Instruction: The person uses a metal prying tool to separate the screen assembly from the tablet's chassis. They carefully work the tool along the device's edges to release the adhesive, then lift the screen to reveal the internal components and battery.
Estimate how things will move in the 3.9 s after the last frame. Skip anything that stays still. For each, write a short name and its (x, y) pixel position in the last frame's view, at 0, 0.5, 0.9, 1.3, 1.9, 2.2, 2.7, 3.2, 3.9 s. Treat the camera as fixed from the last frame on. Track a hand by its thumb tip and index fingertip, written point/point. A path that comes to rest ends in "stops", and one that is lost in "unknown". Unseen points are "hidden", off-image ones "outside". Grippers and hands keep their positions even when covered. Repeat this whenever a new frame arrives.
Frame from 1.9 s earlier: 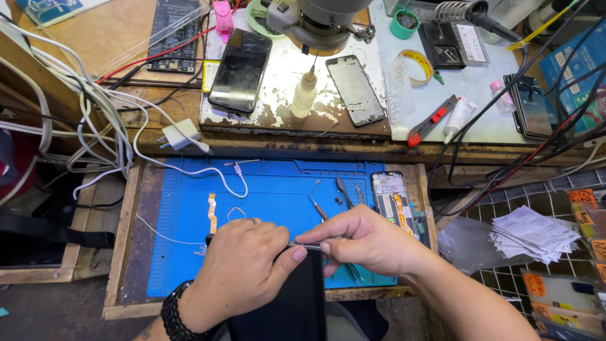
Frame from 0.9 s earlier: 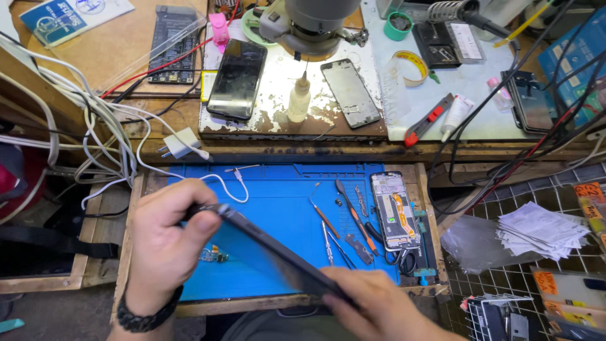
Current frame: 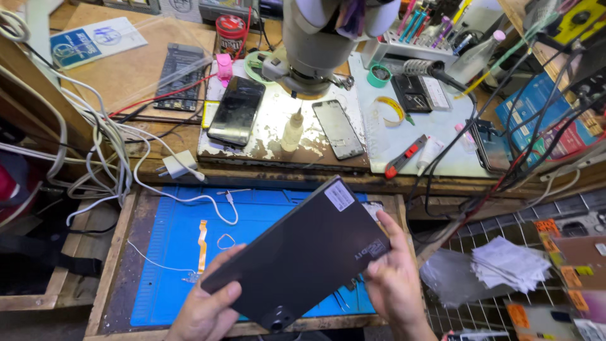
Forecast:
black tablet: (295, 254) (310, 307) outside outside outside outside outside outside outside
left hand: (234, 289)/(242, 250) (259, 324)/(317, 301) (305, 332)/(338, 282) outside/(315, 340) outside outside outside outside outside
right hand: (372, 264)/(378, 212) (353, 261)/(352, 241) (355, 308)/(350, 291) outside/(359, 313) outside outside outside outside outside

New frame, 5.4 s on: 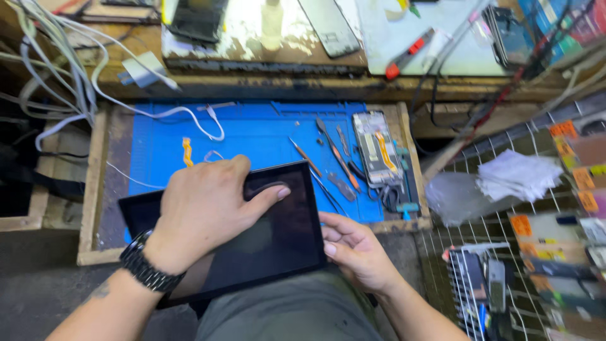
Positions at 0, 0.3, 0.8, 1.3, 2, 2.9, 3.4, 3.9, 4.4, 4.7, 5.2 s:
black tablet: (232, 237) (238, 188) (248, 175) (256, 179) (232, 148) (234, 158) (235, 161) (236, 163) (236, 163) (239, 163) (247, 165)
left hand: (284, 193)/(233, 189) (276, 143)/(239, 146) (130, 130)/(162, 131) (138, 130)/(161, 145) (215, 72)/(204, 103) (233, 87)/(223, 124) (235, 91)/(228, 131) (233, 90)/(224, 129) (234, 88)/(232, 128) (238, 84)/(245, 124) (257, 86)/(247, 121)
right hand: (326, 245)/(310, 212) (314, 204)/(308, 172) (319, 216)/(321, 193) (319, 215)/(318, 201) (267, 118)/(238, 80) (254, 112)/(232, 100) (253, 114)/(233, 102) (253, 118)/(235, 105) (258, 123)/(240, 107) (269, 122)/(246, 107) (280, 111)/(264, 108)

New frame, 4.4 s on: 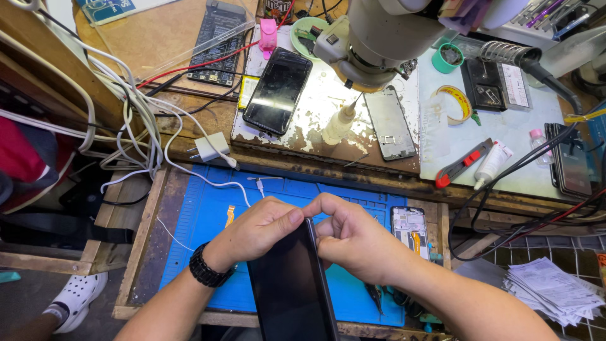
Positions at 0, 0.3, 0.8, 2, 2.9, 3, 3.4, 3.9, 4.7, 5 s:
black tablet: (290, 287) (292, 288) (298, 285) (299, 283) (298, 284) (297, 286) (293, 282) (300, 281) stops
brown-handled metal prying tool: hidden hidden hidden hidden hidden hidden (370, 235) (380, 250) (377, 247) (376, 255)
left hand: (300, 214)/(286, 236) (305, 213)/(300, 236) (321, 212)/(302, 229) (320, 213)/(305, 231) (307, 207)/(284, 223) (308, 208)/(282, 225) (303, 206)/(279, 224) (314, 207)/(291, 227) (322, 207)/(296, 228) (321, 207)/(295, 226)
right hand: (316, 247)/(300, 226) (326, 246)/(305, 225) (336, 231)/(321, 223) (329, 223)/(320, 223) (348, 229)/(351, 213) (348, 232)/(347, 214) (378, 228)/(366, 212) (357, 247)/(352, 231) (352, 243)/(358, 234) (350, 249)/(353, 233)

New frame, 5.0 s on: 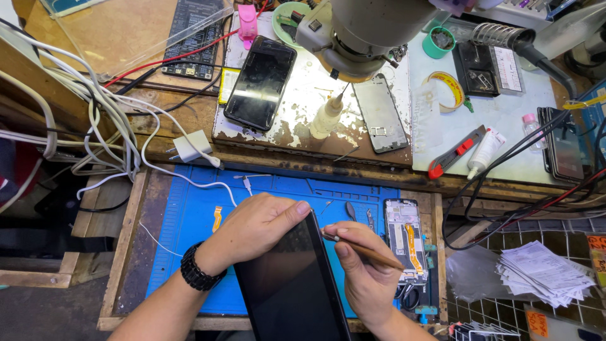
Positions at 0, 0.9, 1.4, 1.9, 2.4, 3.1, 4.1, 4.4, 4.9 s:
black tablet: (289, 284) (287, 283) (290, 282) (290, 282) (290, 281) (290, 280) (303, 276) (301, 268) (270, 287)
brown-handled metal prying tool: (365, 252) (357, 261) (352, 270) (352, 271) (358, 266) (354, 269) (371, 264) (359, 266) hidden
left hand: (307, 206)/(281, 226) (305, 207)/(279, 227) (307, 209)/(291, 230) (308, 210)/(294, 229) (307, 210)/(285, 231) (308, 209)/(288, 229) (313, 202)/(281, 214) (302, 206)/(270, 213) (277, 256)/(257, 232)
right hand: (338, 247)/(340, 231) (330, 251)/(332, 240) (327, 251)/(330, 243) (328, 250)/(329, 240) (334, 257)/(331, 244) (328, 253)/(327, 242) (339, 248)/(337, 233) (331, 249)/(328, 234) (299, 276)/(301, 267)

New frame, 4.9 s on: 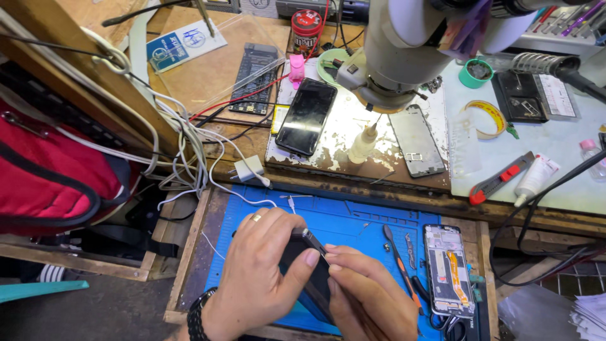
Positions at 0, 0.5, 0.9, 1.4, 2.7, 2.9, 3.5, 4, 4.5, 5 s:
black tablet: (308, 279) (294, 291) (300, 283) (292, 271) (314, 276) (314, 279) (315, 281) (317, 279) (319, 273) (315, 274)
left hand: (315, 254)/(300, 233) (302, 276)/(284, 259) (293, 264)/(279, 250) (269, 241)/(262, 226) (291, 241)/(288, 238) (294, 242)/(291, 239) (296, 245)/(294, 240) (298, 240)/(295, 238) (304, 232)/(301, 232) (298, 236)/(293, 235)
right hand: (332, 276)/(335, 266) (313, 289)/(319, 290) (324, 288)/(321, 265) (311, 273)/(308, 251) (330, 260)/(323, 239) (329, 254)/(317, 239) (325, 256)/(322, 244) (324, 257)/(319, 249) (328, 256)/(320, 240) (318, 257)/(312, 239)

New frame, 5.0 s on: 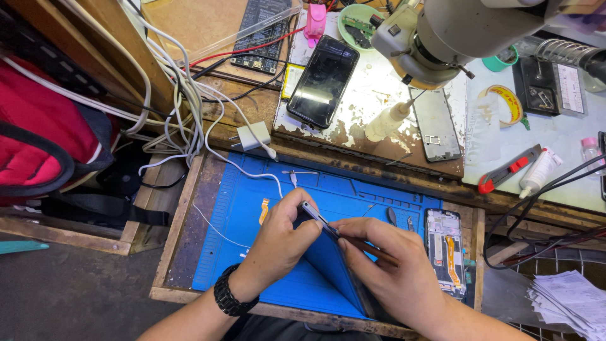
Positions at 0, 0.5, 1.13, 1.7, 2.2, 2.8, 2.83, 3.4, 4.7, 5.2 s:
black tablet: (336, 263) (330, 262) (325, 260) (323, 255) (318, 253) (315, 253) (315, 253) (315, 251) stops
brown-handled metal prying tool: (369, 248) (365, 248) (355, 274) hidden hidden hidden hidden hidden hidden hidden
left hand: (318, 221)/(312, 219) (316, 227)/(311, 223) (313, 231)/(309, 225) (313, 232)/(308, 226) (310, 240)/(306, 229) (307, 241)/(303, 230) stops
right hand: (345, 247)/(338, 228) (344, 249)/(333, 235) (335, 261)/(334, 244) (329, 261)/(327, 246) (330, 268)/(324, 254) (326, 268)/(322, 253) (326, 268)/(322, 253) (323, 267)/(321, 253) (321, 263)/(317, 251) (322, 263)/(316, 249)

